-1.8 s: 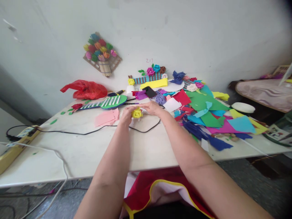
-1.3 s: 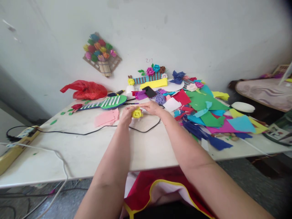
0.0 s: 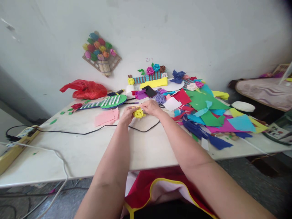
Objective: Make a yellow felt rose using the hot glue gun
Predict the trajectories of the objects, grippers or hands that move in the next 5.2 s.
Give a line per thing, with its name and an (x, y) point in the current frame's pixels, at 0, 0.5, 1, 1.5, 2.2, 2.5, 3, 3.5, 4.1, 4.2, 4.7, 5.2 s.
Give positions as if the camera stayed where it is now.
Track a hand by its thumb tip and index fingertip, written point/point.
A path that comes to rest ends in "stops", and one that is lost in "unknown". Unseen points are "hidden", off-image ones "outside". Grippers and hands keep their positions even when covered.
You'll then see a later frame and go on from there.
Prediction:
yellow felt rose: (139, 114) (139, 114) (138, 113) (138, 113) (139, 113) (138, 112) (138, 112) (139, 112) (138, 110) (138, 109) stops
left hand: (141, 108)/(138, 109) (139, 108)/(137, 108) (138, 106)/(136, 108) (139, 106)/(136, 108) (139, 107)/(137, 108) (137, 104)/(136, 106) (137, 104)/(136, 107) (139, 104)/(137, 109) (136, 104)/(135, 107) (136, 104)/(134, 107) (134, 104)/(132, 108) (134, 103)/(131, 106)

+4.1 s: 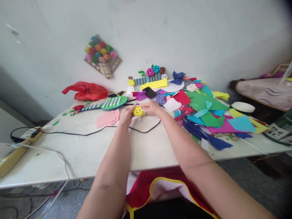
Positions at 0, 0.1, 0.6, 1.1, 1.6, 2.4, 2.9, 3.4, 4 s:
left hand: (137, 105)/(136, 108) (136, 105)/(135, 108) (135, 105)/(133, 109) (135, 104)/(132, 107) (134, 106)/(133, 108) (134, 110)/(134, 107) (134, 111)/(135, 107) (135, 111)/(136, 109) (135, 107)/(134, 107)

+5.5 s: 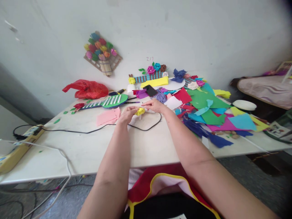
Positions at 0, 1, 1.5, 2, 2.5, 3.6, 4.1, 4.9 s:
yellow felt rose: (141, 111) (139, 111) (138, 110) (139, 108) (138, 108) (137, 108) stops
left hand: (140, 110)/(141, 110) (137, 106)/(138, 106) (138, 105)/(137, 107) (138, 104)/(137, 106) (137, 104)/(136, 105) (136, 105)/(135, 106) stops
right hand: (144, 108)/(141, 106) (142, 107)/(138, 106) (142, 106)/(138, 105) (141, 105)/(139, 104) (141, 105)/(138, 104) (147, 104)/(147, 105) (152, 101)/(152, 102) (158, 104)/(157, 104)

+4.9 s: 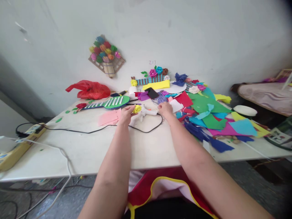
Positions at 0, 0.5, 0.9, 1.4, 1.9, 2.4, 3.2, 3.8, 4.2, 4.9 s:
white hot glue gun: (146, 111) (145, 111) (151, 102) (151, 100) (149, 102) (149, 102) (149, 102) (151, 100) (152, 100) (150, 104)
right hand: (159, 106)/(159, 107) (149, 116)/(148, 110) (151, 107)/(152, 106) (148, 107)/(152, 107) (145, 109)/(152, 110) (145, 109)/(152, 110) (147, 108)/(151, 109) (149, 107)/(154, 108) (149, 106)/(154, 107) (153, 110)/(151, 105)

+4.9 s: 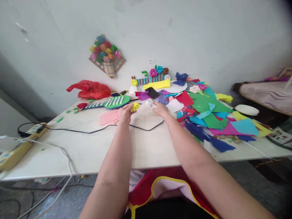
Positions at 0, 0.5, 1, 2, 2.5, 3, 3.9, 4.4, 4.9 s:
yellow felt rose: (136, 106) (137, 106) (139, 107) (141, 108) (142, 109) stops
white hot glue gun: (150, 103) (147, 109) (147, 112) stops
left hand: (133, 104)/(133, 105) (134, 103)/(134, 103) (135, 105)/(135, 104) (138, 109)/(138, 106) (139, 110)/(139, 107) (138, 107)/(139, 107) (139, 109)/(140, 108) (140, 109)/(141, 109) (141, 112)/(141, 106)
right hand: (154, 109)/(152, 105) (151, 114)/(149, 109) (149, 107)/(147, 105) (144, 107)/(143, 105) (144, 105)/(145, 107) (144, 107)/(144, 108) stops

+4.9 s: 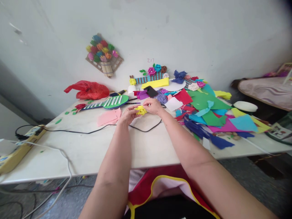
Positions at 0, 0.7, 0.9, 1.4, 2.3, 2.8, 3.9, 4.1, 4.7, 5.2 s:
left hand: (139, 111)/(140, 106) (137, 110)/(138, 107) (137, 109)/(137, 107) (137, 109)/(137, 106) (139, 110)/(138, 106) (138, 110)/(139, 107) (137, 109)/(138, 107) (135, 108)/(135, 106) (134, 107)/(133, 105) (135, 106)/(133, 104)

